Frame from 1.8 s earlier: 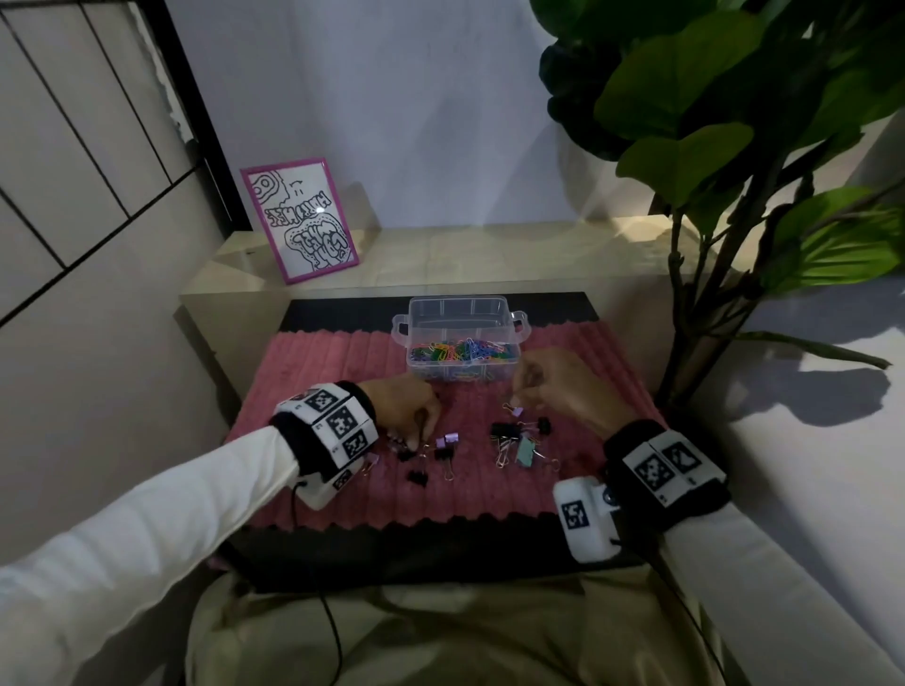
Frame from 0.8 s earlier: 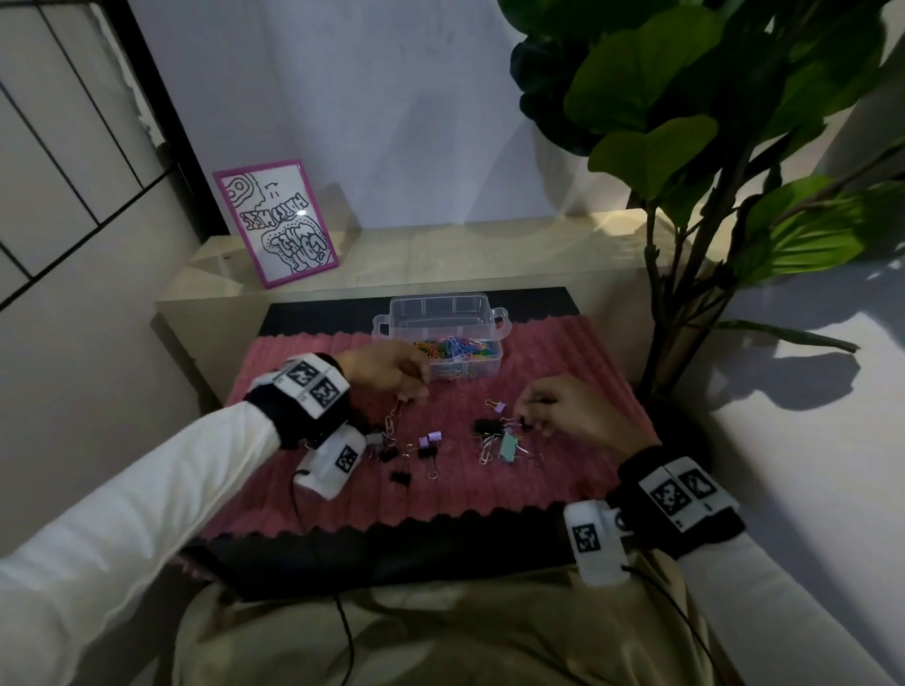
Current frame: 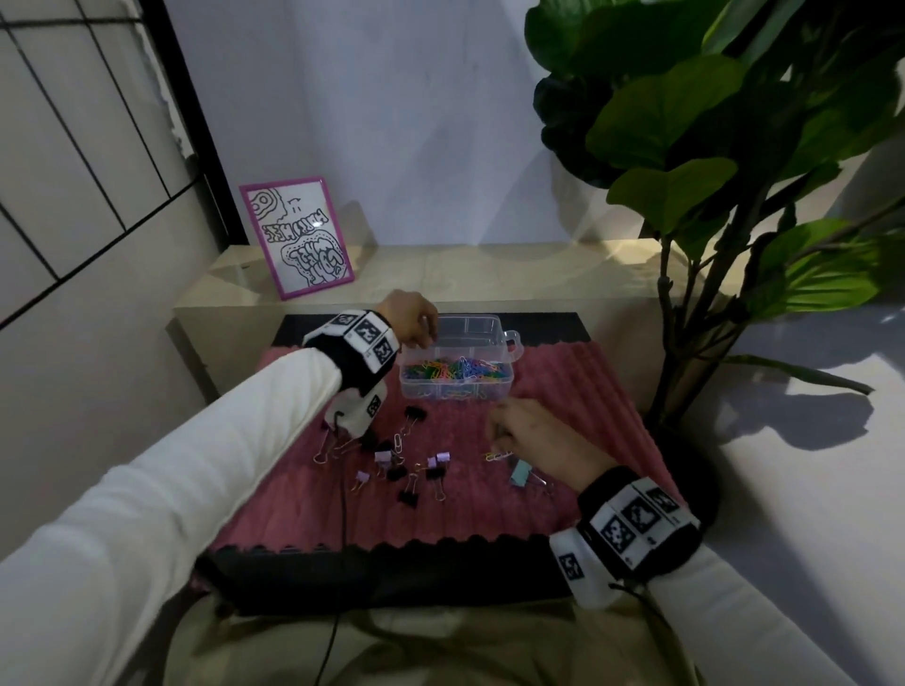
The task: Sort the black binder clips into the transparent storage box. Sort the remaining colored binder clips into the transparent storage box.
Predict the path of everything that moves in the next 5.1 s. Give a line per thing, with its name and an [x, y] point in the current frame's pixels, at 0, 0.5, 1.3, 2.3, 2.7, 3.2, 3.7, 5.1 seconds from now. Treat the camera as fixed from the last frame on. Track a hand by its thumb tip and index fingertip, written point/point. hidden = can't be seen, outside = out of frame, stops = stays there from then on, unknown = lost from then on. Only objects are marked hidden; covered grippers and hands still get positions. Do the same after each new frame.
mint green binder clip: [520, 472] [520, 472] [520, 472] [520, 472] [517, 452] [528, 435] [450, 439] [450, 439]
medium black binder clip: [502, 446] [502, 446] hidden hidden [541, 436] [558, 444] [489, 457] [489, 457]
left hand: [427, 342]/[433, 338] [434, 368]/[440, 359] [300, 421]/[314, 412] [321, 484]/[331, 469] [390, 466]/[403, 427] [458, 513]/[480, 491] [463, 399]/[480, 399] [404, 409]/[424, 402]
right hand: [497, 441]/[494, 440] [495, 459]/[494, 447] [471, 345]/[468, 341] [490, 456]/[484, 445] [525, 472]/[525, 445] [544, 439]/[544, 429] [554, 390]/[536, 389] [421, 380]/[408, 385]

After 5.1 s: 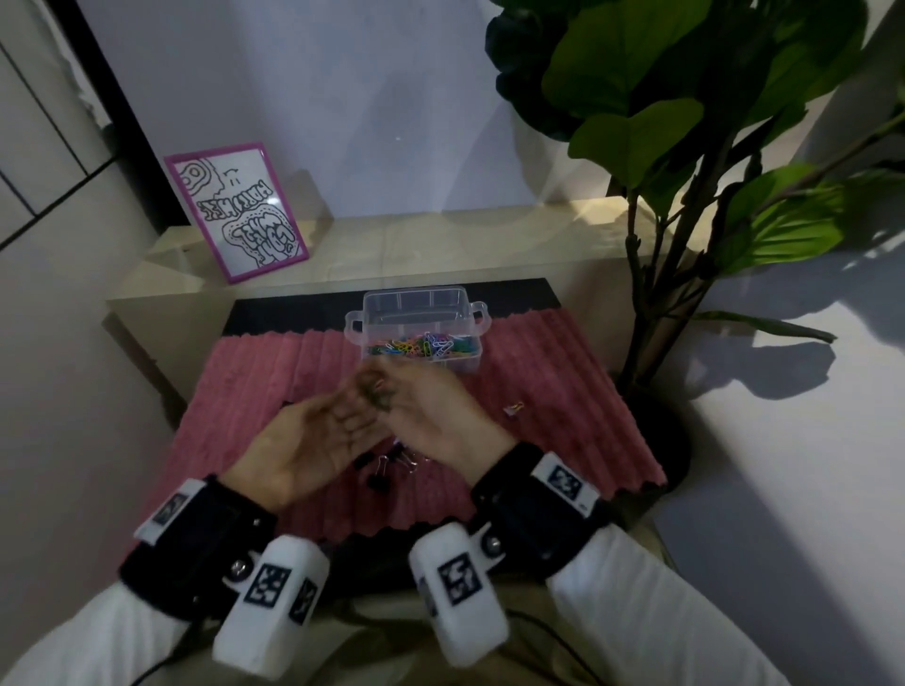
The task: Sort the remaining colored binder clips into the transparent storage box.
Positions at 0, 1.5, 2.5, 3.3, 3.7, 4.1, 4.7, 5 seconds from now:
large black binder clip: [251, 441] [251, 441] [251, 441] [251, 441] [338, 420] [431, 417] [462, 398] [462, 398]
small black binder clip: hidden [375, 395] hidden [379, 414] stops
small black binder clip: [378, 482] [378, 482] [376, 483] [426, 466] stops
bunch of green and pink paper clips: [378, 392] [153, 528] [220, 481] [209, 494] [208, 498] [216, 490] [260, 477] [251, 485]
white paper clip: [359, 431] [359, 431] [359, 431] [359, 431] [359, 431] [359, 431] [317, 416] [252, 485]
left hand: [358, 399]/[383, 387] [124, 496]/[169, 472] [195, 453]/[240, 434] [194, 465]/[241, 447] [195, 470]/[240, 454] [221, 461]/[263, 446] [255, 445]/[308, 424] [253, 475]/[282, 440]
right hand: [379, 364]/[363, 371] [379, 403]/[373, 403] [376, 472]/[358, 445] [428, 387]/[418, 393] [393, 433]/[370, 408] [451, 435]/[428, 411] [330, 409]/[326, 405] [306, 456]/[305, 450]

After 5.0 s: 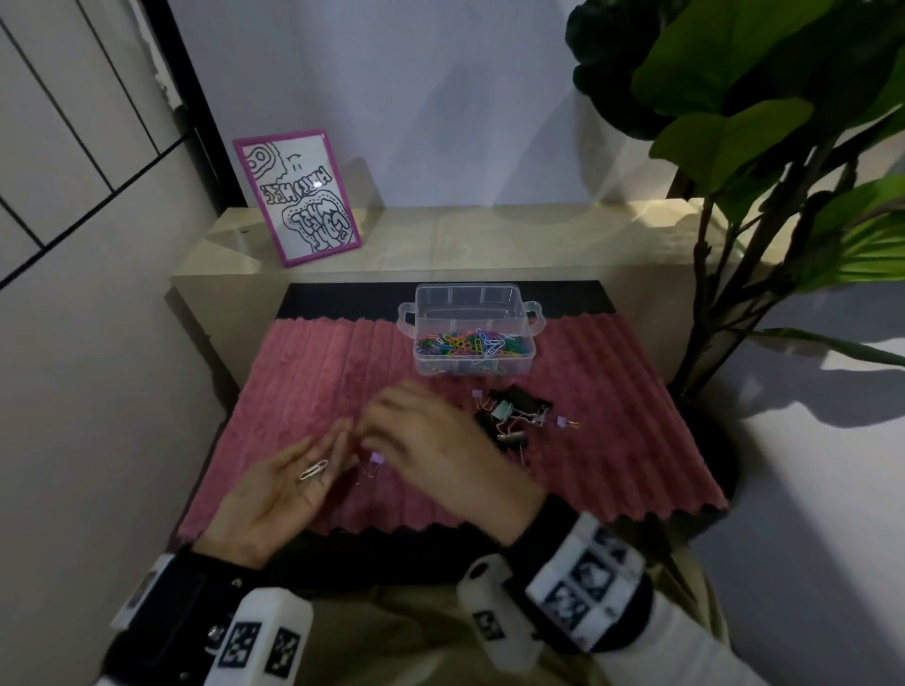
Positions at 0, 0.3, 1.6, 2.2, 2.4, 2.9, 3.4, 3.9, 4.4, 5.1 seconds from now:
transparent storage box: [471, 331] [471, 331] [471, 331] [395, 351] [393, 363] stops
mint green binder clip: [502, 410] [502, 410] [502, 410] [502, 410] [502, 410] [502, 410] [502, 410] [523, 420] [546, 396] [443, 305]
large black binder clip: [523, 402] [523, 402] [562, 378] [524, 331] [486, 317] [440, 313] [438, 343] stops
left hand: [317, 460]/[341, 427] [324, 437]/[340, 434] [419, 323]/[397, 350] [339, 371]/[336, 390] [336, 382]/[331, 408] [316, 398]/[307, 409] [459, 430]/[473, 412] [494, 424]/[501, 415] [497, 416]/[490, 396] [336, 326]/[357, 315]
right hand: [366, 446]/[364, 440] [519, 400]/[508, 373] [544, 386]/[546, 379] [515, 326]/[514, 316] [481, 316]/[480, 303] [431, 310]/[438, 299] [519, 368]/[502, 369] [522, 422]/[521, 413] [543, 409]/[550, 399] [445, 314]/[442, 308]

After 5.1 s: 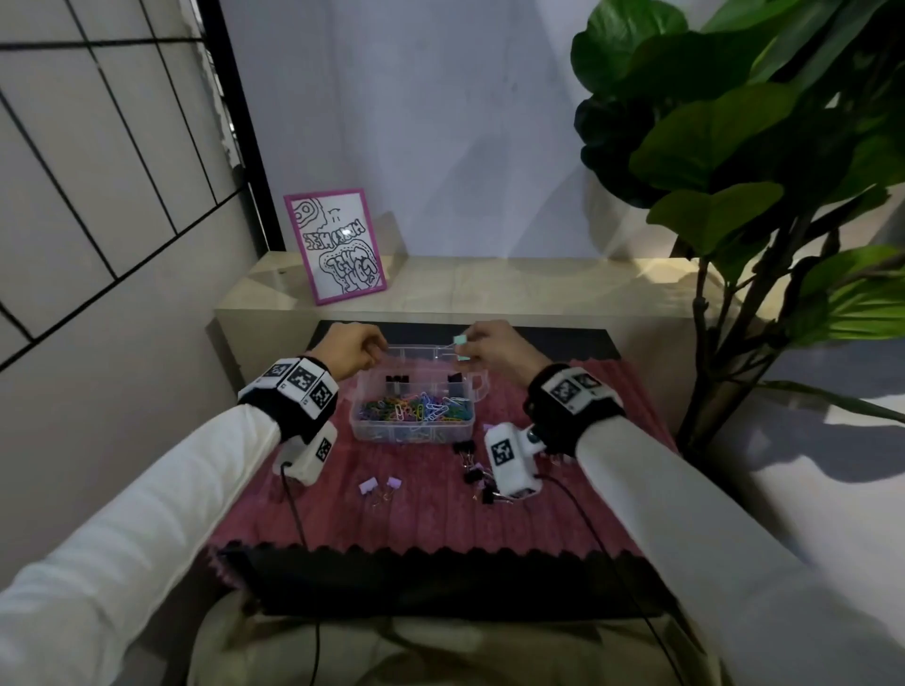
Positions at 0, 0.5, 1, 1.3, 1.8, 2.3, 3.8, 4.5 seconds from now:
mint green binder clip: [461, 344] [425, 387] stops
medium black binder clip: [518, 469] [518, 469] [506, 477] [519, 472] [553, 412] [484, 340] hidden hidden
small black binder clip: [462, 447] hidden hidden hidden [484, 472] [424, 433] hidden hidden
small black binder clip: [507, 430] [507, 430] [507, 430] [507, 430] [507, 430] [507, 430] [507, 430] [495, 479]
small lilac binder clip: [488, 429] [488, 429] [488, 429] [488, 429] [488, 429] [488, 429] [488, 429] [485, 472]
small lilac binder clip: [568, 458] [568, 458] [521, 469] [522, 466] [552, 427] [482, 354] hidden hidden
left hand: [363, 359]/[382, 350] [482, 515]/[490, 451] [505, 507]/[503, 452] [499, 501]/[504, 444] [492, 493]/[492, 478] [419, 421]/[424, 416] [369, 367]/[390, 361] [386, 508]/[395, 485]
right hand: [462, 352]/[459, 347] [534, 433]/[540, 427] [500, 500]/[503, 463] [509, 491]/[507, 471] [554, 403]/[545, 407] [488, 330]/[481, 335] [535, 414]/[525, 411] [475, 510]/[472, 484]

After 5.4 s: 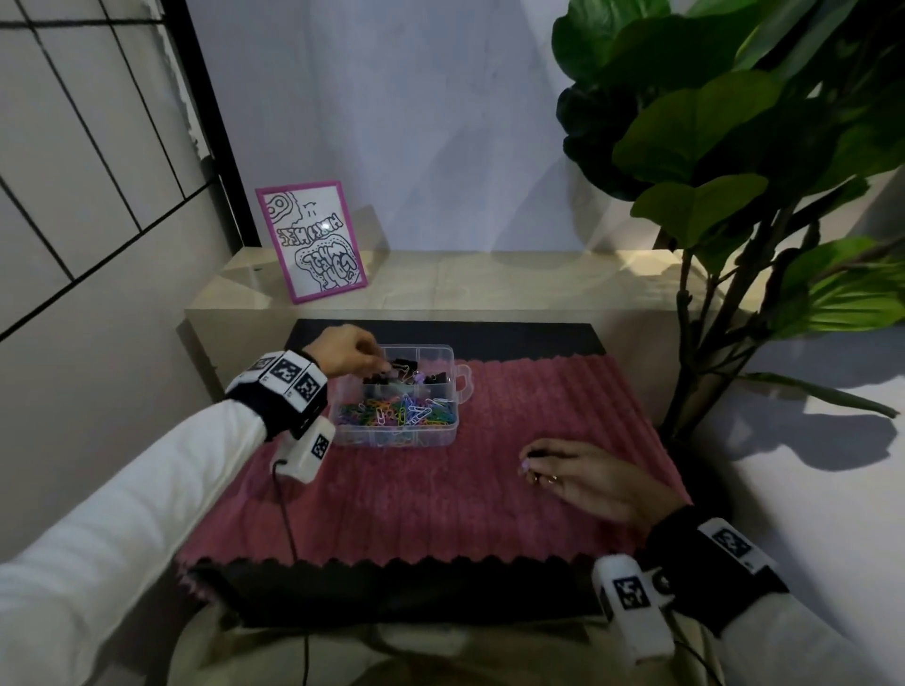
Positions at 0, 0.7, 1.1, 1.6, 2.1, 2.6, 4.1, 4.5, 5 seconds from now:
transparent storage box: [400, 396] [397, 397] [423, 354] [453, 436] stops
small black binder clip: [539, 455] [416, 361] hidden hidden hidden hidden hidden hidden hidden
left hand: [387, 368]/[382, 363] [353, 403]/[342, 407] [384, 355]/[369, 354] [397, 454]/[398, 432] [385, 443]/[380, 398] [404, 498]/[427, 471] [364, 420]/[367, 405] [372, 460]/[368, 443] [371, 462]/[388, 439]
right hand: [527, 466]/[519, 459] [420, 376]/[411, 369] [491, 298]/[494, 285] [508, 443]/[518, 433] [511, 439]/[515, 407] [501, 532]/[477, 486] [501, 414]/[492, 430] [529, 449]/[529, 432] [519, 446]/[524, 430]

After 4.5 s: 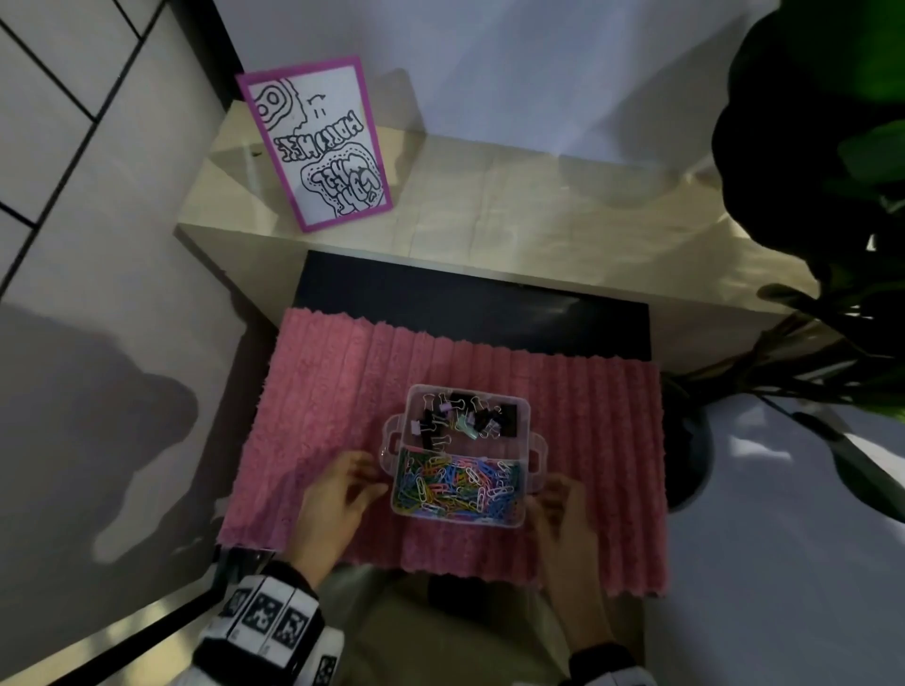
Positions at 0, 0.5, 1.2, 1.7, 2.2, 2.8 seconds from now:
left hand: [383, 483]/[380, 462] [382, 483]/[399, 463] [398, 489]/[391, 471] stops
right hand: [533, 500]/[538, 481] [524, 489]/[534, 462] [475, 465]/[473, 459] [430, 491]/[418, 440] [500, 490]/[491, 443] [498, 511]/[466, 451]

